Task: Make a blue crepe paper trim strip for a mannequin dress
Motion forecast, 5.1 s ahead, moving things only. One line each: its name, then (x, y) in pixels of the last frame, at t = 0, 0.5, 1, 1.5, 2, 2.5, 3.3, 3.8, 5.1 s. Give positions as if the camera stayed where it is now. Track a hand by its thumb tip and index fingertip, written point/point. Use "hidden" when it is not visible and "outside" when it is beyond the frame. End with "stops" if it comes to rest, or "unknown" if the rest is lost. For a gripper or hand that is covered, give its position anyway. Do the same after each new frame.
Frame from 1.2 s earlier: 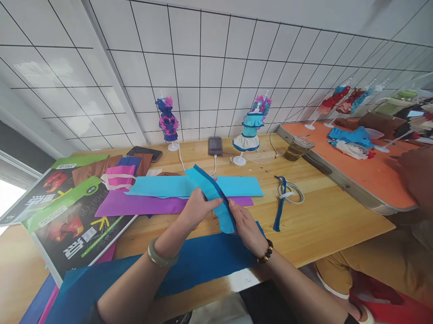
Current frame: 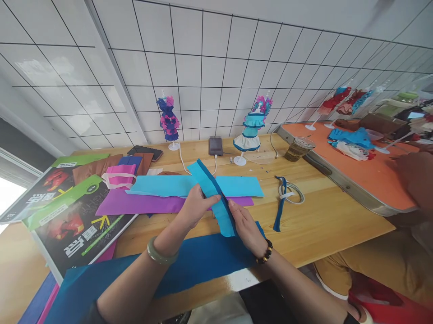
light blue crepe paper strip with dark blue edge: (214, 195) (214, 194) (214, 196) (217, 200) (217, 200) (216, 201) (220, 206) (220, 207) (222, 212)
left hand: (223, 195)/(217, 193) (223, 196)/(220, 186) (220, 192)/(216, 189) (224, 196)/(220, 191) (224, 196)/(221, 185) (219, 192)/(216, 191) (225, 198)/(221, 191) (220, 193)/(216, 193) (221, 192)/(218, 190)
right hand: (229, 202)/(228, 216) (229, 201)/(226, 215) (229, 202)/(227, 217) (230, 202)/(221, 211) (230, 201)/(222, 212) (230, 203)/(226, 217) stops

